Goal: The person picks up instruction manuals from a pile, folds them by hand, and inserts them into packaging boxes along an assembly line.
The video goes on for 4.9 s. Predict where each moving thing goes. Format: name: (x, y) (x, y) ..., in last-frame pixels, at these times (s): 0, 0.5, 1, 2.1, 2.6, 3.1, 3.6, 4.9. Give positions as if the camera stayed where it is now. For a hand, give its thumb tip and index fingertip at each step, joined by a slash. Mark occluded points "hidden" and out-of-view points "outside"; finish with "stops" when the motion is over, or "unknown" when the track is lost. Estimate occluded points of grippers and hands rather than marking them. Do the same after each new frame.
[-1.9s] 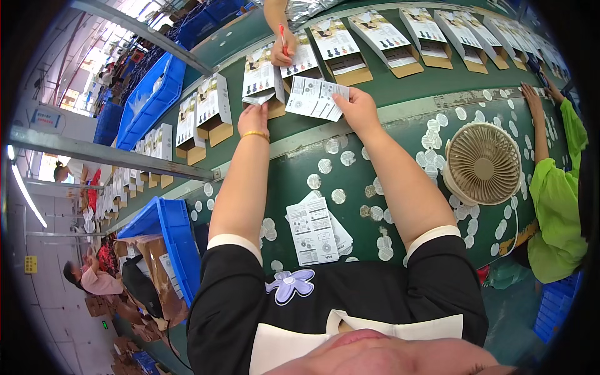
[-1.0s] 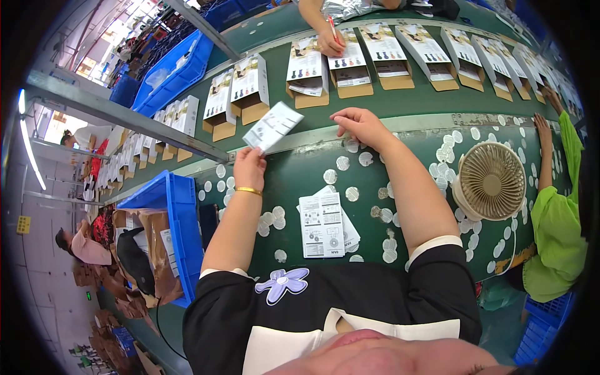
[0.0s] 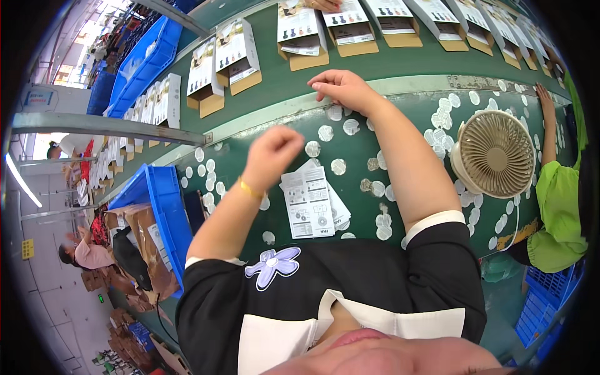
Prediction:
white instruction manual: (307, 202) (310, 203) (243, 112) hidden hidden hidden hidden hidden
left hand: (299, 145)/(298, 141) (301, 183)/(303, 170) (224, 133)/(221, 134) (222, 177)/(222, 175) (124, 226)/(120, 228) (134, 224)/(122, 223) (132, 224)/(123, 222) (85, 230)/(86, 219)
right hand: (315, 87)/(309, 85) (314, 92)/(310, 89) (316, 90)/(311, 87) (329, 85)/(322, 80) (333, 82)/(330, 79) (345, 86)/(344, 82) (343, 83)/(341, 80) (330, 84)/(331, 83)

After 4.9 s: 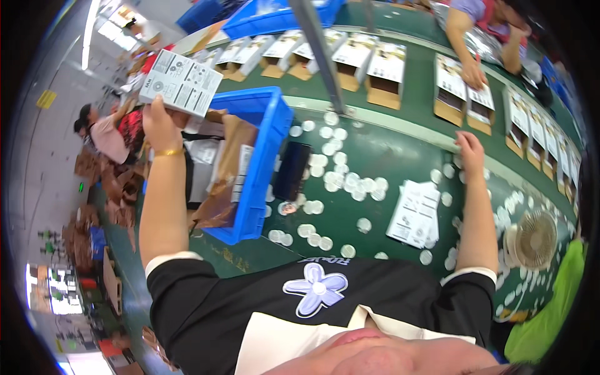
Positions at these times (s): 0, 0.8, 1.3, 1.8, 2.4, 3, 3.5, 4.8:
stack of white instruction manuals: (181, 82) (416, 209) stops
white instruction manual: hidden hidden (443, 211) (426, 132) (428, 97) (466, 112) stops
white instruction manual: hidden hidden hidden (412, 210) (412, 210) (412, 210) (429, 210) (515, 133)
left hand: (156, 96)/(162, 88) (402, 193)/(400, 181) (417, 189)/(427, 179) (383, 122)/(379, 119) (412, 97)/(410, 97) (420, 190)/(431, 175) (416, 185)/(420, 181) (423, 187)/(429, 176)
right hand: (458, 136)/(457, 135) (426, 204)/(436, 180) (439, 159)/(443, 151) (453, 150)/(448, 145) (449, 152)/(445, 147) stops

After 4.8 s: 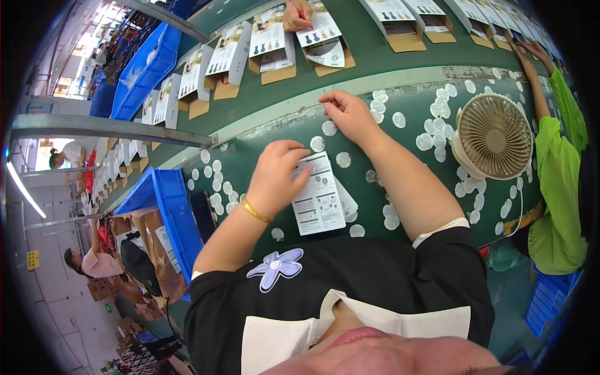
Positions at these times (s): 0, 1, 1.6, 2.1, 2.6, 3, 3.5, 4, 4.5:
white instruction manual: (317, 193) (222, 93) (242, 68) (269, 57) stops
white instruction manual: hidden (315, 195) (315, 195) (315, 195) (316, 195) (227, 101) (239, 73) (260, 65) (260, 65)
left hand: (306, 167)/(306, 153) (207, 110)/(203, 113) (239, 68)/(238, 72) (309, 175)/(312, 154) (294, 171)/(297, 165) (209, 119)/(205, 119) (234, 75)/(228, 77) (301, 167)/(305, 152) (293, 167)/(293, 163)

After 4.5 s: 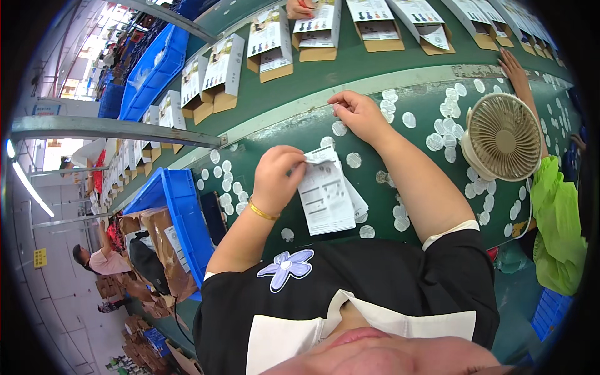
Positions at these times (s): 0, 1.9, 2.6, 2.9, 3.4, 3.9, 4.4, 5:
white instruction manual: (325, 190) (269, 122) (267, 120) (261, 120) (256, 73) (294, 55) (301, 38) (318, 37)
left hand: (302, 166)/(303, 161) (250, 139)/(246, 140) (244, 142)/(239, 142) (239, 144)/(235, 144) (249, 88)/(243, 88) (285, 63)/(286, 64) (295, 45)/(294, 45) (315, 176)/(319, 151)
right hand: (336, 108)/(331, 104) (331, 98)/(323, 93) (526, 301)/outside (528, 261)/(478, 316) (525, 216)/(489, 241) (530, 183)/(503, 197) (548, 162)/(533, 173) (555, 168)/(545, 185)

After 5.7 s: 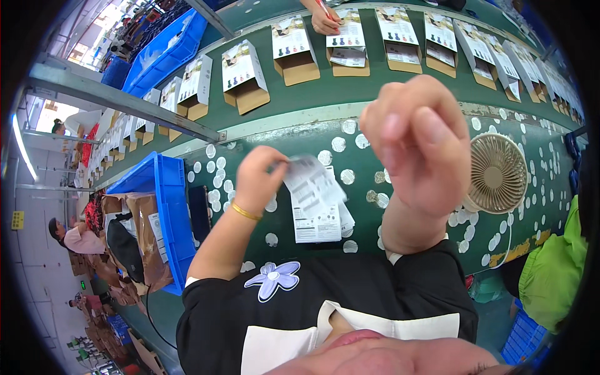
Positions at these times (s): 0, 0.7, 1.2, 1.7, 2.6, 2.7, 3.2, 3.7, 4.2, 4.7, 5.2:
white instruction manual: (313, 184) (251, 90) (392, 58) stops
white instruction manual: (316, 211) (316, 211) (316, 211) (316, 211) (249, 139) (297, 96) (356, 60) (358, 49) (347, 51) stops
white instruction manual: hidden hidden hidden hidden (304, 207) (304, 207) (304, 207) (301, 209) (288, 162) (276, 132) (281, 102)
white instruction manual: hidden hidden hidden hidden hidden hidden hidden hidden (311, 161) (283, 133) (234, 117)
left hand: (281, 163)/(279, 158) (248, 102)/(247, 101) (272, 119)/(270, 118) (299, 186)/(303, 168) (259, 150)/(255, 143) (274, 156)/(271, 144) (299, 176)/(302, 167) (302, 186)/(304, 175) (261, 160)/(257, 159) (251, 141)/(252, 140) (223, 139)/(219, 140)
right hand: (426, 113)/(397, 132) (296, 155)/(290, 142) (295, 183)/(292, 165) (300, 152)/(305, 131) (312, 101)/(316, 101) (346, 82)/(346, 85) (383, 75)/(379, 71) (370, 56)/(369, 48) (340, 79)/(339, 70) (297, 110)/(297, 117) (310, 102)/(308, 105)

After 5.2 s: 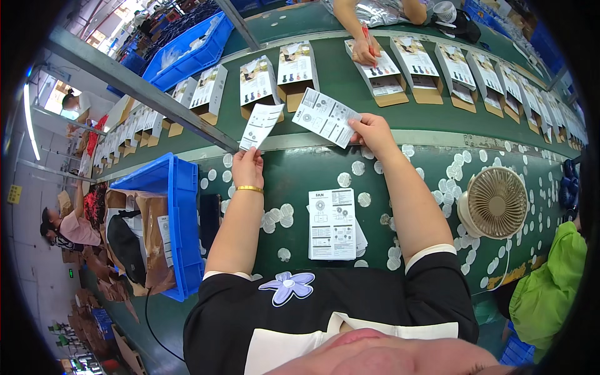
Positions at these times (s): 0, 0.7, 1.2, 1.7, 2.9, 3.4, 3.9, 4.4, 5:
white instruction manual: (326, 117) (337, 110) (338, 103) (334, 88) (396, 81) stops
white instruction manual: (261, 127) (270, 102) (295, 101) stops
white instruction manual: (332, 223) (332, 223) (332, 223) (331, 225) (288, 155) (291, 156) (293, 153) (244, 110) (269, 95)
left hand: (253, 146)/(248, 147) (275, 103)/(270, 104) (333, 207)/(337, 183) (329, 204)/(333, 198) (253, 165)/(252, 159) (252, 164)/(250, 161) (262, 170)/(256, 168) (238, 129)/(236, 128) (300, 121)/(301, 120)
right hand: (349, 121)/(346, 124) (355, 119)/(350, 117) (354, 118)/(348, 112) (337, 92)/(337, 84) (308, 149)/(307, 146) (310, 149)/(307, 144) (317, 139)/(313, 135) (328, 125)/(323, 117) (342, 109)/(342, 128)

